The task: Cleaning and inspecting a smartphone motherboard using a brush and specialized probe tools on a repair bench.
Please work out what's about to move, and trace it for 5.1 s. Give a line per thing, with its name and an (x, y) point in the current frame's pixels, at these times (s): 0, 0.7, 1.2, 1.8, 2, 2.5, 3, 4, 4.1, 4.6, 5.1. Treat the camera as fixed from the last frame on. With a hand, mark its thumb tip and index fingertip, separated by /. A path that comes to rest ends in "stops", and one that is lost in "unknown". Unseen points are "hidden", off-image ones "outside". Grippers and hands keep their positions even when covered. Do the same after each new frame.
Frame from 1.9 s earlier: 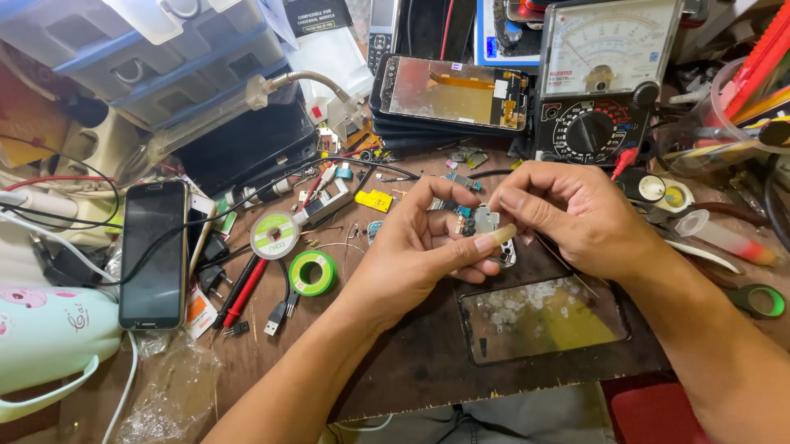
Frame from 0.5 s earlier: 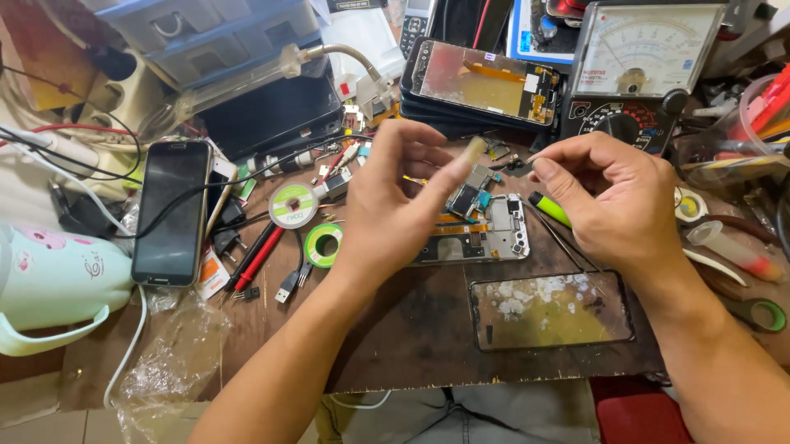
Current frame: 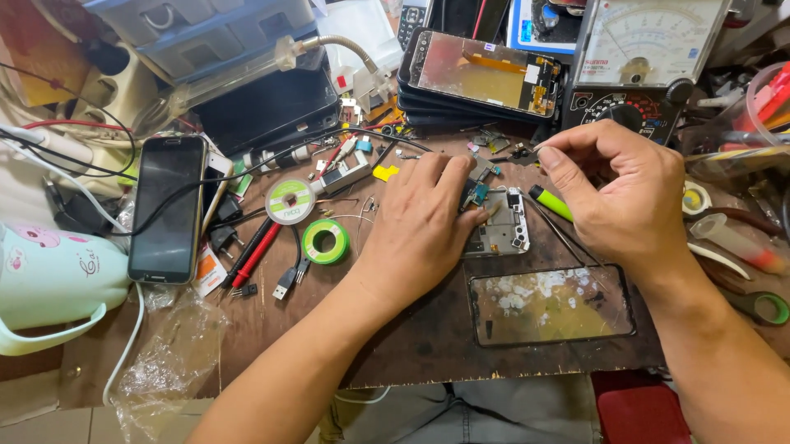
smartphone motherboard: (474, 187) (462, 161) (455, 163) (467, 162) (437, 137) (433, 141) (426, 138) (485, 183) stops
small metal shield plate: (536, 150) (542, 147) (516, 162) (509, 165) (504, 166) (492, 221) (491, 225) hidden hidden hidden hidden
left hand: (484, 215)/(464, 180) (454, 147)/(448, 146) (415, 128)/(428, 159) (430, 141)/(438, 163) (392, 124)/(404, 147) (388, 127)/(403, 142) (377, 120)/(395, 140) (451, 154)/(455, 177) stops
right hand: (545, 150)/(548, 152) (551, 147)/(555, 151) (525, 163)/(526, 161) (515, 166)/(515, 166) (512, 163)/(512, 165) (494, 204)/(496, 193) (484, 258)/(479, 201) (504, 214)/(519, 153) (504, 207)/(520, 153) (503, 207)/(519, 158) (508, 207)/(523, 161)

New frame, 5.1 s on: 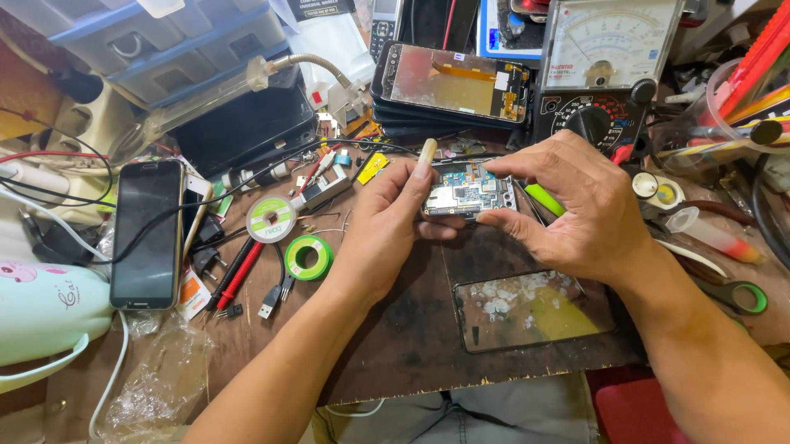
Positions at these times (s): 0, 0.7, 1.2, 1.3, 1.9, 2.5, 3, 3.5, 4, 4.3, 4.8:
right hand: (481, 213)/(492, 167) (479, 219)/(491, 169) (477, 224)/(491, 170) (477, 221)/(491, 170) (477, 217)/(489, 171) (477, 217)/(487, 169) (477, 220)/(487, 170) (474, 235)/(484, 178) stops

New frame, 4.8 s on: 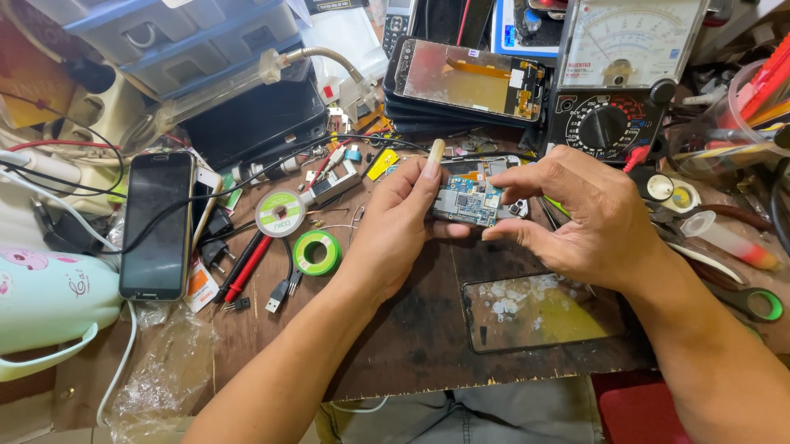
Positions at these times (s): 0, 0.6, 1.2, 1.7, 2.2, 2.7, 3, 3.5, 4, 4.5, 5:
smartphone motherboard: (468, 201) (466, 198) (487, 181) (500, 209) (499, 213) (500, 214) (500, 214) (500, 217) (484, 202) (483, 206) (479, 206)
left hand: (437, 164)/(446, 189) (438, 158)/(444, 187) (453, 166)/(459, 186) (493, 231)/(486, 184) (493, 234)/(483, 190) (492, 234)/(484, 192) (491, 235)/(483, 193) (493, 235)/(488, 191) (464, 181)/(479, 164) (459, 176)/(486, 173) (451, 170)/(469, 173)
right hand: (486, 233)/(498, 181) (487, 226)/(496, 181) (517, 190)/(514, 145) (520, 186)/(510, 170) (520, 185)/(513, 157) (521, 183)/(521, 155) (520, 183)/(520, 158) (516, 194)/(520, 159) (515, 193)/(506, 171) (508, 208)/(496, 165) (507, 214)/(487, 176)

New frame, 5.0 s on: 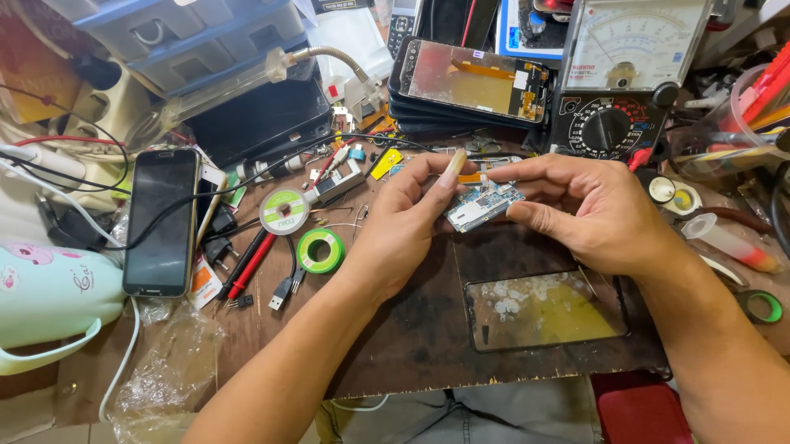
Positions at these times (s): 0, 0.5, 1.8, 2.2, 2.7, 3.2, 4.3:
smartphone motherboard: (483, 205) (479, 205) (491, 190) (488, 194) (496, 203) (466, 180) (479, 193)
left hand: (456, 168)/(473, 172) (445, 161)/(467, 170) (463, 167)/(476, 153) (460, 170)/(478, 158) (479, 191)/(492, 153) (455, 167)/(460, 143) (473, 185)/(472, 143)
right hand: (510, 213)/(491, 175) (509, 219)/(491, 178) (516, 198)/(513, 137) (493, 240)/(498, 151) (514, 248)/(520, 138) (514, 193)/(507, 173) (511, 209)/(497, 197)

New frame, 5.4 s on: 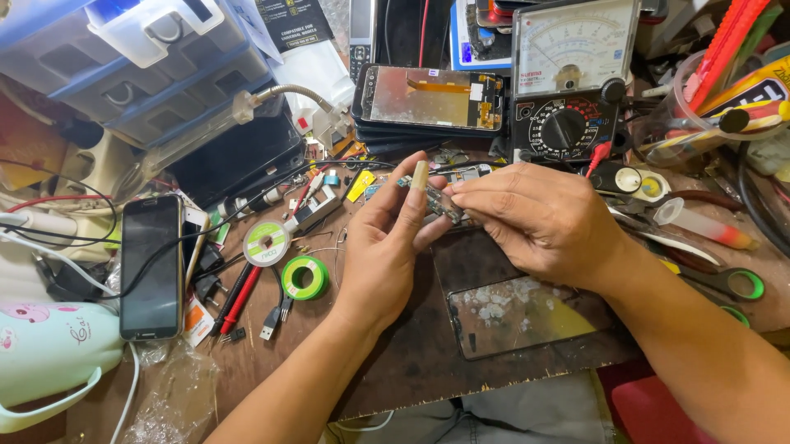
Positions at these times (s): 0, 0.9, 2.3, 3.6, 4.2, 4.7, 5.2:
smartphone motherboard: (433, 200) (446, 208) (441, 210) (438, 207) (421, 190) stops
metal tweezers: hidden hidden hidden hidden hidden (523, 217) (590, 233)
left hand: (420, 190)/(424, 157) (422, 197)/(445, 171) (437, 200)/(444, 168) (437, 199)/(426, 173) (402, 187)/(403, 151) (384, 186)/(396, 157) (386, 185)/(397, 160)
right hand: (473, 212)/(457, 199) (470, 220)/(459, 209) (464, 227)/(459, 218) (460, 220)/(445, 208) (505, 178)/(494, 162) (517, 241)/(555, 229) (560, 219)/(577, 208)

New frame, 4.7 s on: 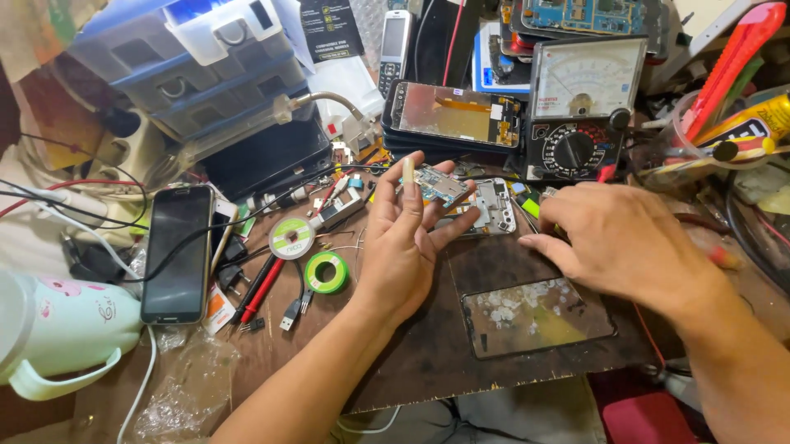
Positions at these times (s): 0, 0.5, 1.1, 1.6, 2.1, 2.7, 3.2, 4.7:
metal tweezers: (531, 224) (593, 240) (589, 176) (563, 201) (559, 203) (555, 201) (547, 210) (533, 234)
left hand: (412, 184)/(421, 160) (413, 184)/(422, 163) (421, 191)/(426, 163) (432, 185)/(436, 150) (428, 182)/(434, 156) (431, 185)/(432, 161) (428, 179)/(434, 171) (430, 190)/(440, 167)
right hand: (524, 246)/(560, 236) (566, 226)/(582, 217) (539, 187)/(551, 169) (511, 201)/(525, 179) (514, 205)/(524, 188) (508, 200)/(503, 194) (500, 207)/(492, 196) (492, 216)/(485, 211)

